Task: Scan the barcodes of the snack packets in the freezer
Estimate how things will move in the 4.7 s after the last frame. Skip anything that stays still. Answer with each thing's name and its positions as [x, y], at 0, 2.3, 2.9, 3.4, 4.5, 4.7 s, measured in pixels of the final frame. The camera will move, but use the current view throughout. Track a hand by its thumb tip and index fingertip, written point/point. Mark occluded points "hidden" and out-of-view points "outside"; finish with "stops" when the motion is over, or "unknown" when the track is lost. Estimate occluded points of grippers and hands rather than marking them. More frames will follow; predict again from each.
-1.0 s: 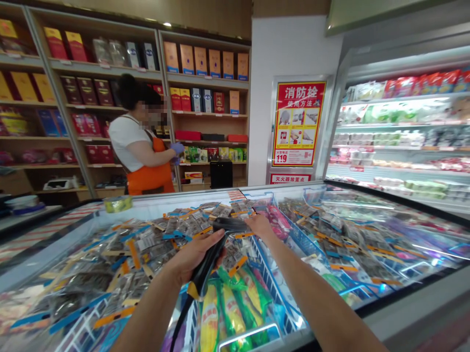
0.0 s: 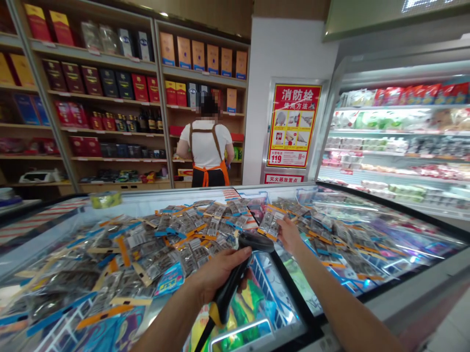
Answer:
black and yellow barcode scanner: [239, 267] [211, 249] [224, 259] [229, 260] stops
blue-edged clear snack packet: hidden [253, 218] [267, 223] [268, 219] [267, 215] [267, 215]
left hand: [251, 246]/[249, 264] [224, 230]/[222, 245] [237, 238]/[234, 257] [244, 244]/[240, 259] [239, 236]/[234, 253] [242, 237]/[237, 253]
right hand: [275, 221]/[276, 216] [252, 232]/[254, 226] [271, 215]/[271, 214] [273, 212]/[273, 212] stops

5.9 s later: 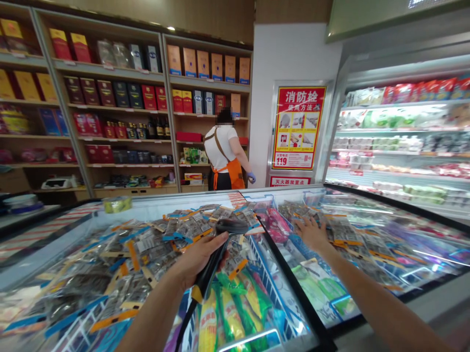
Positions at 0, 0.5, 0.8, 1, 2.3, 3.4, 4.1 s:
black and yellow barcode scanner: [216, 252] [213, 251] [215, 255] [221, 259] [235, 271] stops
blue-edged clear snack packet: hidden [252, 219] [253, 221] [267, 220] [275, 222] stops
left hand: [228, 234]/[225, 248] [225, 232]/[223, 247] [229, 234]/[226, 249] [236, 238]/[232, 254] [251, 248]/[245, 263] [249, 245]/[249, 264] [252, 248]/[246, 261]
right hand: [300, 231]/[296, 223] [262, 215]/[262, 214] [254, 221]/[252, 221] [271, 222]/[269, 219] [281, 219]/[282, 215] stops

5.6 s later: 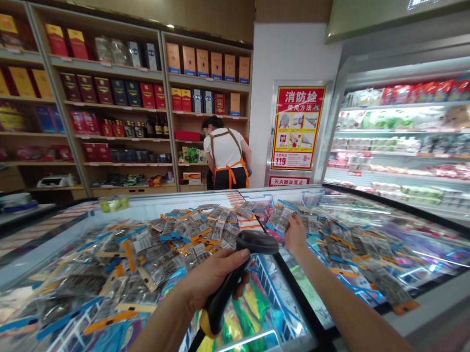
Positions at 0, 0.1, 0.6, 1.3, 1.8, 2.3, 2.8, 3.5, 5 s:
black and yellow barcode scanner: [235, 275] [235, 275] [234, 273] [224, 267] [229, 270] [242, 280] [241, 278] [231, 267] [235, 271]
left hand: [250, 250]/[246, 267] [250, 251]/[246, 268] [248, 249]/[245, 271] [244, 245]/[236, 263] [247, 248]/[241, 267] [258, 261]/[252, 275] [259, 261]/[252, 274] [251, 247]/[241, 260] [250, 249]/[246, 265]
right hand: [287, 215]/[288, 212] [287, 215]/[288, 212] [288, 215]/[290, 212] [288, 215]/[289, 212] [285, 216]/[286, 214] [280, 217]/[282, 212] [282, 217]/[283, 212] [281, 217]/[283, 215] [278, 217]/[277, 211]

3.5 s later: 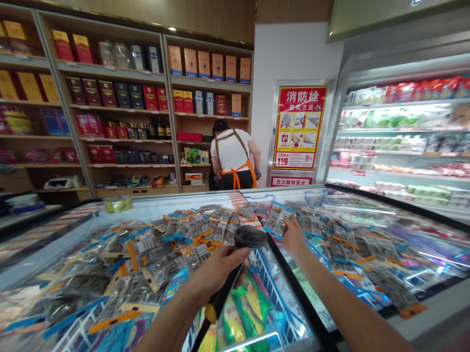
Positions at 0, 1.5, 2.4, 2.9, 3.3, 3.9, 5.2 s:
black and yellow barcode scanner: [234, 268] [237, 272] [225, 262] [230, 275] [242, 280] [235, 267] hidden
left hand: [253, 248]/[244, 261] [252, 250]/[248, 266] [244, 253]/[235, 265] [250, 272]/[246, 278] [247, 245]/[259, 268] [236, 232]/[251, 252] unknown
right hand: [283, 218]/[285, 215] [280, 218]/[280, 211] [283, 217]/[284, 212] [283, 218]/[283, 213] [283, 217]/[283, 212] [284, 217]/[283, 212] [270, 246]/[260, 246]

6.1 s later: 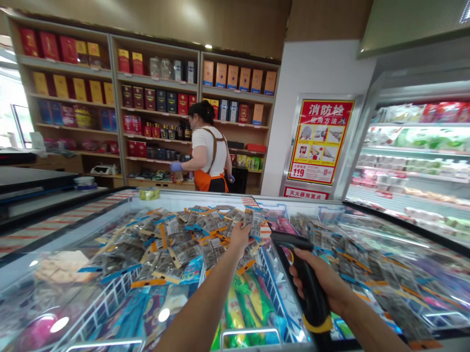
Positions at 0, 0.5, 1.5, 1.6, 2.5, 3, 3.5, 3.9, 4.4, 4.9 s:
black and yellow barcode scanner: [305, 276] [307, 272] [245, 235] [241, 233] [219, 240] [220, 242] [207, 235] [205, 232] [210, 239] [219, 246]
orange-edged clear snack packet: hidden hidden hidden hidden hidden hidden [260, 209] [250, 219] [251, 211] [271, 222]
left hand: [252, 225]/[251, 224] [247, 223]/[246, 223] [250, 227]/[252, 237] [246, 226]/[248, 236] [220, 244]/[224, 242] [221, 245]/[226, 242] [208, 236]/[221, 230] [208, 229]/[220, 222] [215, 237]/[219, 240] [220, 231]/[231, 244]
right hand: [294, 251]/[292, 263] [293, 245]/[290, 257] [258, 225]/[248, 234] [258, 228]/[250, 236] unknown

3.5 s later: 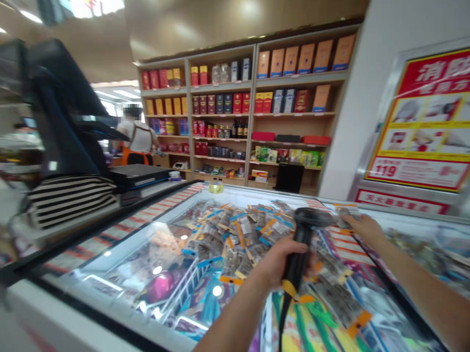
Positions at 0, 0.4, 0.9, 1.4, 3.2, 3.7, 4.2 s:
black and yellow barcode scanner: [300, 246] [297, 242] [306, 253] [319, 265] [390, 316] [396, 324] [348, 276]
orange-edged clear snack packet: [343, 217] [325, 227] [333, 219] [376, 241] [431, 265] [433, 265] [456, 267]
left hand: [306, 249]/[315, 244] [304, 240]/[311, 232] [316, 254]/[316, 256] [321, 247]/[334, 266] [400, 288]/[420, 322] [412, 299]/[431, 335] [360, 258]/[370, 276]
right hand: [343, 216]/[350, 223] [324, 223]/[330, 224] [337, 217]/[335, 222] [377, 241]/[374, 234] [438, 256]/[437, 254] [446, 258]/[441, 255] [467, 256]/[466, 252]

